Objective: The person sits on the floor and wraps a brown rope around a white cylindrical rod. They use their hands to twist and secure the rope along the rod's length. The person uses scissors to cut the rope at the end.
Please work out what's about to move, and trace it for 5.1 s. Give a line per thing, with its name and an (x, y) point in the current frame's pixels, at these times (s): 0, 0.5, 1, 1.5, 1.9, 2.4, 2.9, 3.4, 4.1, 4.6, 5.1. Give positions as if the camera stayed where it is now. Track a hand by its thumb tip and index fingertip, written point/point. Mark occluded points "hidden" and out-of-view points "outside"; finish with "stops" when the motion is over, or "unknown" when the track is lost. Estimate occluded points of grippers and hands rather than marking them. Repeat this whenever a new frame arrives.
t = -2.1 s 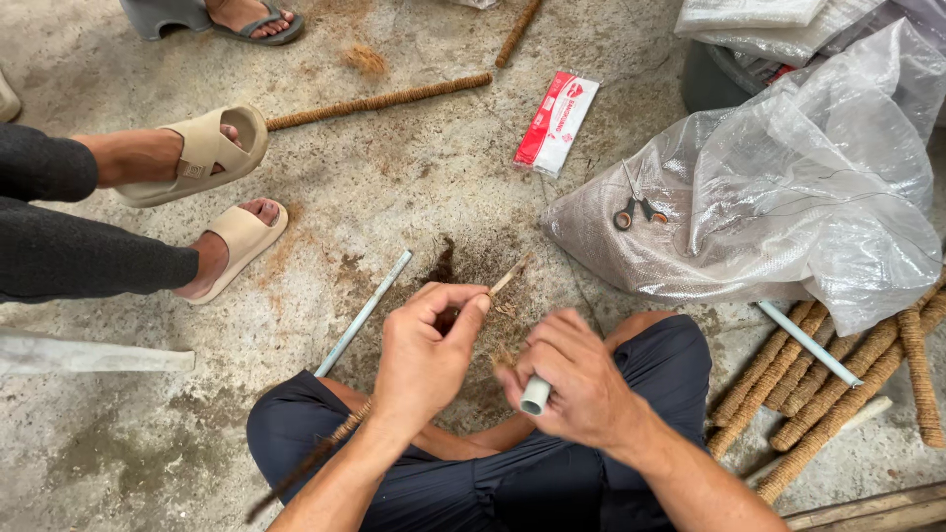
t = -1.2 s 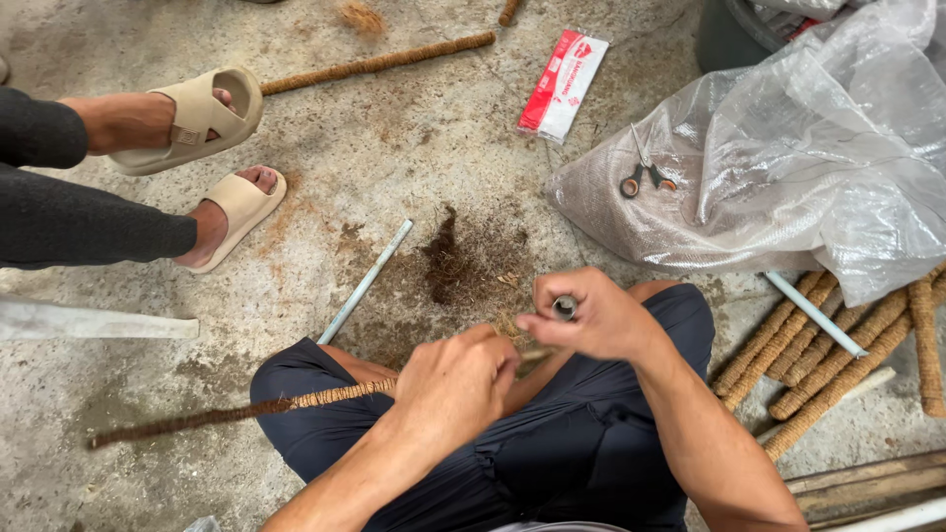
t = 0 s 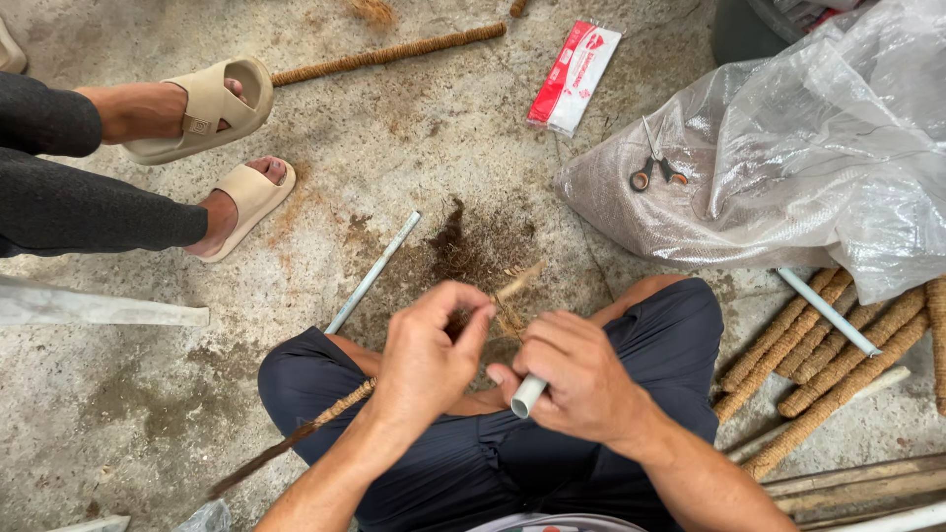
thin stick wrapped in brown coir fiber: (367, 389) (410, 397) (375, 382) (400, 401) (359, 392) (412, 404) (370, 390) (326, 417) (414, 384) (417, 387) (442, 412)
short pale pipe with black thread: (534, 389) (573, 333) (530, 409) (565, 326) (530, 412) (571, 338) (542, 409) (544, 355) (560, 383) (538, 401) (546, 336)
left hand: (489, 316)/(487, 310) (532, 406)/(535, 404) (472, 307)/(476, 301) (523, 421)/(524, 419) (478, 328)/(466, 326) (534, 429)/(523, 393) (486, 323)/(459, 315) (511, 401)/(496, 377) (500, 331)/(491, 308) (518, 342)/(487, 305) (544, 406)/(507, 380)
right hand: (493, 373)/(533, 372) (558, 346)/(572, 363) (485, 400)/(518, 400) (535, 350)/(566, 351) (489, 390)/(525, 396) (543, 359)/(572, 365) (496, 401)/(531, 407) (524, 374)/(556, 372) (527, 382)/(533, 392) (514, 413)/(514, 410) (543, 317)/(535, 341)

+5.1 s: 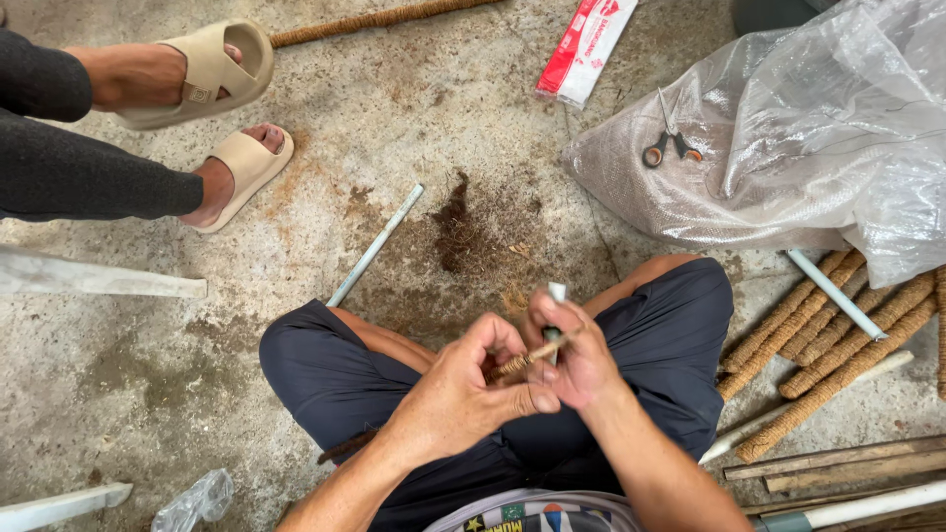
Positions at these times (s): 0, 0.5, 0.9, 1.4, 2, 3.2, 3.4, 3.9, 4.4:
thin stick wrapped in brown coir fiber: (448, 396) (413, 430) (442, 411) (437, 399) (427, 406) (431, 399) (430, 397) (427, 406) (428, 408)
short pale pipe with black thread: (554, 318) (506, 315) (563, 347) (548, 360) (526, 375) (534, 333) (531, 333) (531, 329) (508, 342)
left hand: (553, 392)/(515, 364) (553, 421)/(504, 385) (534, 398)/(523, 370) (507, 369)/(512, 339) (517, 361)/(518, 341) (493, 363)/(500, 314) (488, 357)/(499, 314) (489, 348)/(492, 309) (490, 345)/(498, 315)
right hand: (552, 298)/(543, 323) (477, 336)/(493, 326) (545, 354)/(548, 337) (556, 364)/(547, 348) (529, 372)/(530, 304) (551, 342)/(539, 318) (543, 344)/(536, 318) (538, 344)/(532, 315) (506, 374)/(505, 331)

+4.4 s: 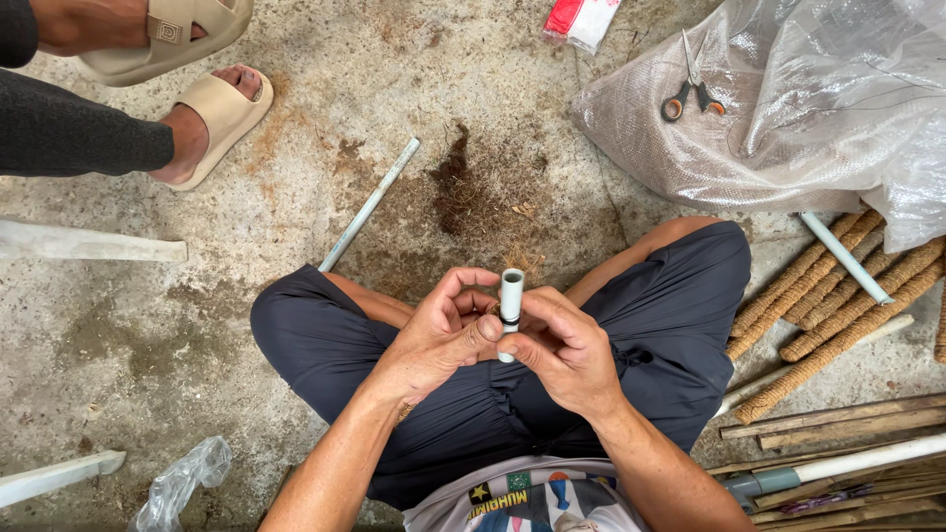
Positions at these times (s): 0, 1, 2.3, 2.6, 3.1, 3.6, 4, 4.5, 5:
thin stick wrapped in brown coir fiber: (426, 384) (415, 382) (415, 371) (415, 348) (435, 307) (478, 276) (486, 285) (477, 286) (477, 281)
short pale pipe with black thread: (510, 315) (535, 363) (499, 352) (489, 376) (597, 196) (591, 189) (576, 182) (558, 175) (558, 175)
left hand: (492, 319)/(498, 285) (459, 275)/(487, 269) (461, 270)/(480, 274) (456, 267)/(474, 271) (472, 185)/(496, 180) (485, 160)/(500, 156) (496, 168)/(506, 166) (493, 168)/(505, 169) (502, 166)/(513, 164)
right hand: (508, 348)/(507, 303) (499, 369)/(522, 357) (461, 333)/(487, 364) (455, 353)/(483, 375) (569, 174)/(555, 154) (577, 181)/(582, 185) (580, 166)/(602, 149) (672, 112)/(701, 77) (675, 101)/(684, 81)

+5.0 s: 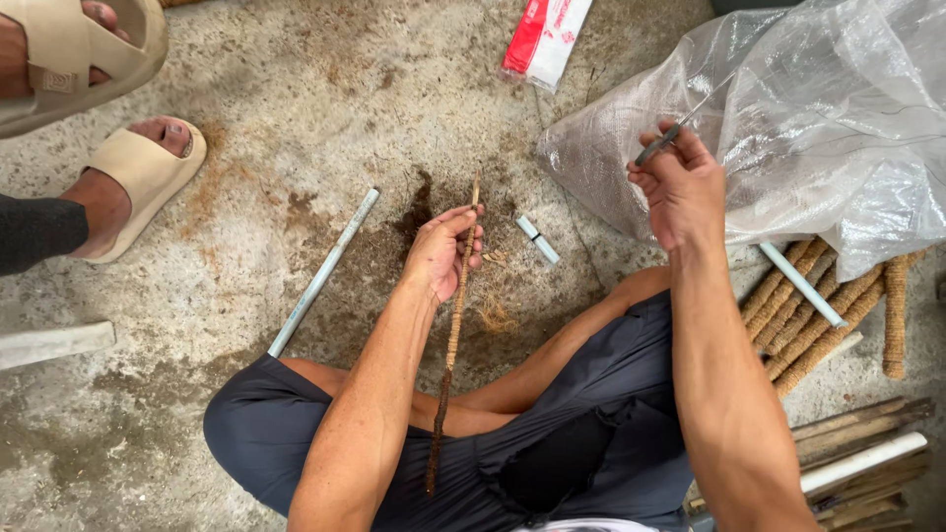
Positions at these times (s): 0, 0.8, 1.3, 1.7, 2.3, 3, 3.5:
thin stick wrapped in brown coir fiber: (454, 338) (461, 331) (460, 332) (463, 331) (461, 323) (487, 148) (548, 201)
scissors with black and orange handles: (673, 133) (527, 236) (527, 232) (526, 227) (534, 226) (514, 245) (518, 271)
left hand: (472, 215)/(483, 211) (482, 213)/(480, 216) (493, 214)/(491, 218) (496, 217)/(496, 216) (461, 206)/(468, 208) (356, 197)/(370, 194) (425, 232)/(432, 229)
right hand: (649, 154)/(656, 133) (549, 228)/(497, 248) (550, 224)/(507, 240) (551, 224)/(507, 236) (509, 245)/(526, 226) (525, 276)/(513, 272) (505, 222)/(493, 203)

